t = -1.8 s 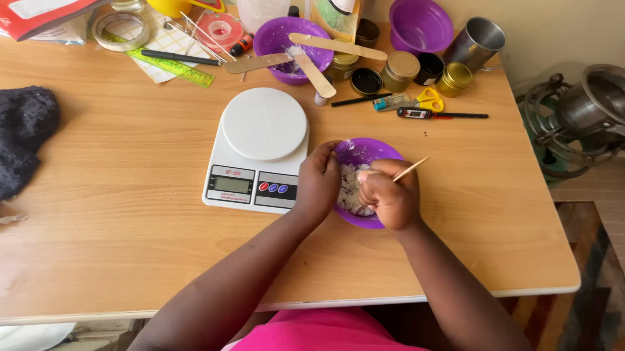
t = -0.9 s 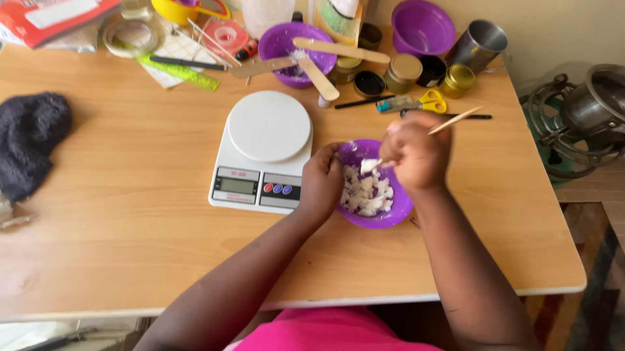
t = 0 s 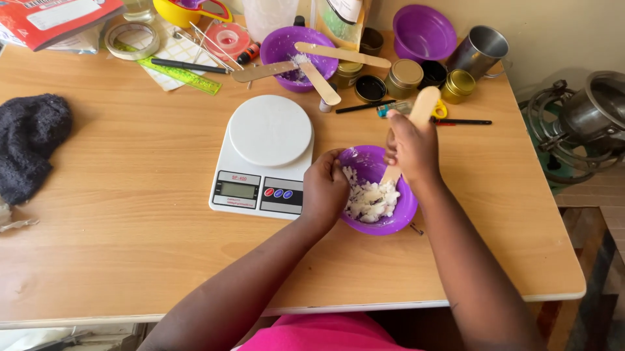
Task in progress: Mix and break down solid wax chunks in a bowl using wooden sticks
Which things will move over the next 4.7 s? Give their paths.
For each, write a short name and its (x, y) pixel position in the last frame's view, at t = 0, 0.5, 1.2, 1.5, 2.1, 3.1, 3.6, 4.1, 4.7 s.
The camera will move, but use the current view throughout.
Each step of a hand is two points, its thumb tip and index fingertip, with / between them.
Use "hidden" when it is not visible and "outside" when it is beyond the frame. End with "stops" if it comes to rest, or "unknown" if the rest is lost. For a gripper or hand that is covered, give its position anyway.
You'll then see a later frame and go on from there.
flat wooden stick: (408, 139) (435, 152) (375, 138) (402, 138) (450, 145) (409, 166) (413, 160) (415, 160) (438, 158)
purple plastic bowl of white wax chunks: (375, 190) (370, 189) (366, 178) (367, 179) (375, 193) (373, 190) (376, 196) stops
left hand: (335, 161)/(346, 151) (332, 159)/(344, 149) (326, 155)/(335, 144) (334, 172)/(326, 136) (341, 181)/(355, 147) (327, 150)/(343, 146) (341, 153)/(356, 150) (371, 173)/(361, 153) (380, 186)/(353, 151)
right hand: (390, 113)/(396, 141) (432, 109)/(428, 146) (354, 145)/(353, 145) (412, 117)/(408, 118) (492, 115)/(460, 121) (429, 129)/(417, 154) (451, 124)/(447, 155) (459, 121)/(462, 152) (481, 133)/(480, 158)

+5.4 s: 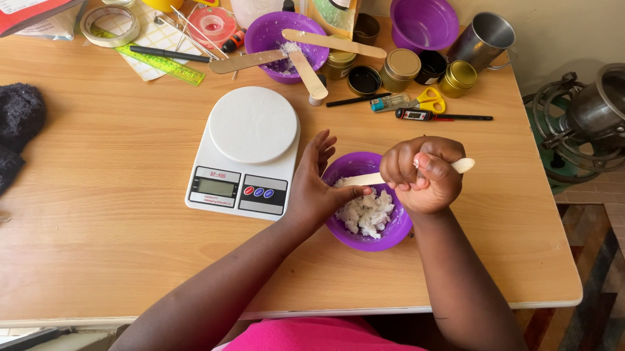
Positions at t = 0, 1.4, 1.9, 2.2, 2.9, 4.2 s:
flat wooden stick: (402, 175) (410, 184) (374, 198) (390, 195) (368, 206) (386, 169)
purple plastic bowl of white wax chunks: (366, 201) (358, 183) (353, 177) (347, 171) (348, 172) (350, 181)
left hand: (371, 191)/(324, 133) (327, 168)/(327, 136) (316, 168)/(321, 130) (311, 169)/(315, 131) (310, 164)/(314, 127) (313, 168)/(321, 135)
right hand: (416, 160)/(427, 187) (467, 128)/(429, 178) (378, 172)/(372, 206) (421, 174)/(417, 213) (359, 190)/(361, 212) (390, 142)/(396, 177)

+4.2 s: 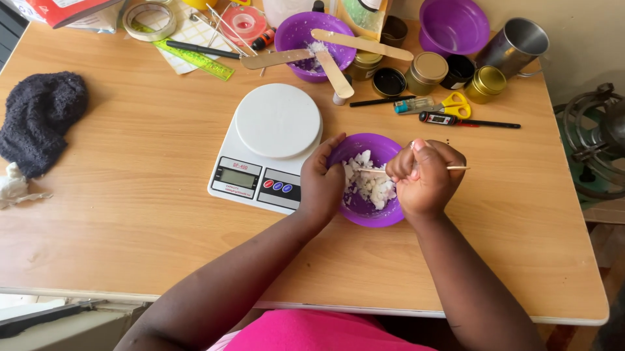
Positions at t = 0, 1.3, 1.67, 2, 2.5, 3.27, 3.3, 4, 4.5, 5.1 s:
flat wooden stick: (407, 170) (399, 191) (413, 184) (409, 188) (391, 199) (402, 191) (401, 188) (430, 171) (433, 182) (410, 189)
purple plastic bowl of white wax chunks: (369, 180) (373, 181) (370, 179) (368, 174) (366, 171) (371, 178) (371, 177) (381, 193) (372, 184) (369, 183)
left hand: (333, 166)/(343, 133) (337, 167)/(347, 135) (335, 164)/(343, 133) (332, 161)/(337, 129) (329, 162)/(333, 129) (335, 165)/(339, 132) (336, 165)/(340, 132) (346, 174)/(360, 144) (335, 169)/(343, 136) (336, 169)/(345, 136)
right hand: (413, 143)/(417, 178) (375, 178)/(401, 208) (410, 166)/(421, 192) (404, 181)/(419, 205) (373, 195)/(386, 216) (389, 177)/(402, 201) (387, 177)/(400, 199) (426, 145)/(434, 177) (446, 151)/(447, 183) (390, 167)/(401, 195)

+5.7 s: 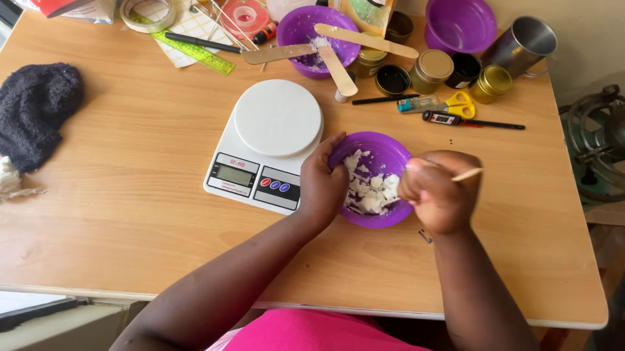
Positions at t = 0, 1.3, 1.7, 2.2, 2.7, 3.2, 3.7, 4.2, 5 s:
flat wooden stick: (426, 188) (445, 193) (435, 187) (411, 188) (453, 188) (419, 185) (408, 192) (445, 190) (411, 180)
right hand: (410, 170)/(423, 190) (461, 173)/(468, 201) (444, 166)/(453, 197) (396, 169)/(411, 193) (450, 169)/(455, 194) (401, 162)/(417, 191) (382, 181)/(400, 200) (446, 173)/(458, 198) (402, 165)/(408, 180)

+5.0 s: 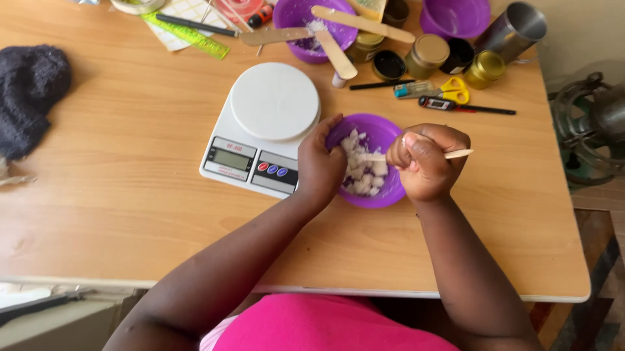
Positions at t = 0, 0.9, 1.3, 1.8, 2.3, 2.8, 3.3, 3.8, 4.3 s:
flat wooden stick: (412, 157) (406, 153) (402, 148) (435, 153) (395, 163) (441, 168) (435, 163) (432, 170) (418, 157)
right hand: (404, 143)/(410, 158) (401, 135)/(409, 158) (396, 127)/(403, 157) (442, 119)/(445, 151) (381, 169)/(402, 179) (436, 133)/(446, 163) (415, 140)/(417, 170) (431, 152)/(439, 161) (408, 139)/(420, 163)

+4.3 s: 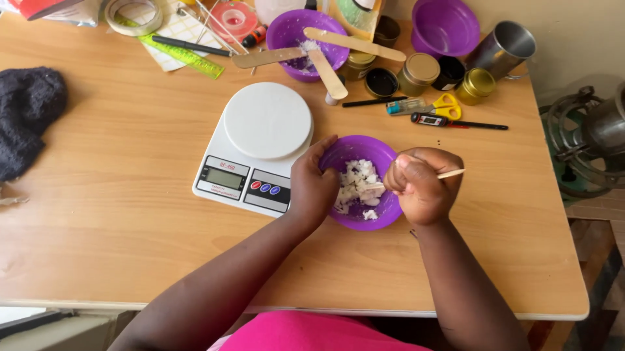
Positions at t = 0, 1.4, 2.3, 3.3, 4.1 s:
flat wooden stick: (408, 181) (416, 176) (440, 184) (442, 182) (418, 159)
right hand: (399, 164)/(411, 187) (400, 160)/(413, 182) (441, 162)/(445, 191) (438, 159)/(449, 187) (459, 112)/(438, 148)

